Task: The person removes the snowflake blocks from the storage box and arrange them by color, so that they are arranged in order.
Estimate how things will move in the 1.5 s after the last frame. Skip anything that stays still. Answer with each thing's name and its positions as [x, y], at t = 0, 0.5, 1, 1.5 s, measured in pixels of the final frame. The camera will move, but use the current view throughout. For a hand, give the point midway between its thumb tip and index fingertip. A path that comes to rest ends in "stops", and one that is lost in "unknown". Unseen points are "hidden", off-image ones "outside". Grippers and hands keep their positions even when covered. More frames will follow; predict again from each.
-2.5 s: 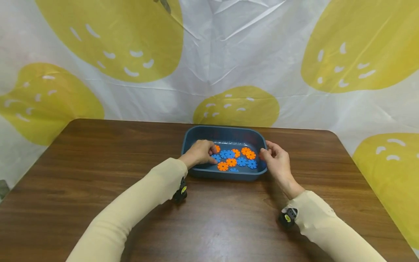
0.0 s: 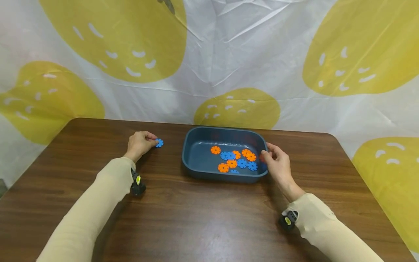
left hand: [163, 140] [163, 140] [164, 136] [198, 133]

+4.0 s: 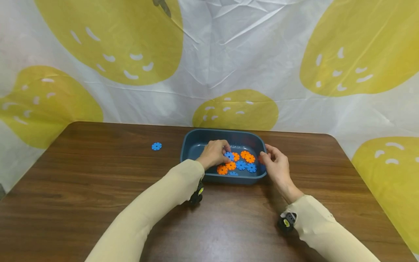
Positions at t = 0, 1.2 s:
blue snowflake block: [229, 156] [208, 130]
left hand: [232, 155] [210, 128]

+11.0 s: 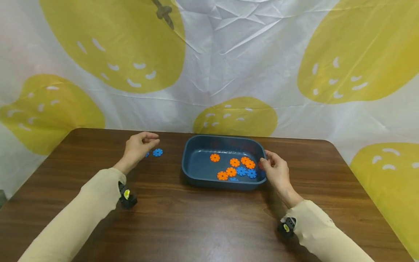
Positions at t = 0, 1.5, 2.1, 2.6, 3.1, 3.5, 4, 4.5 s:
left hand: [164, 138] [239, 177] [238, 178] [238, 178] [237, 176] [237, 174] [237, 172] [234, 166]

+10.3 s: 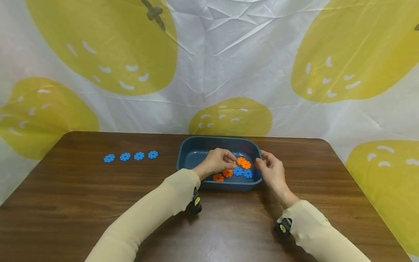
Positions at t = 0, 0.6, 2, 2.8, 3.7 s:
blue snowflake block: [238, 171] [238, 171] [238, 171] [238, 170] [233, 155]
left hand: [237, 163] [240, 166] [240, 169] [240, 166] [233, 152]

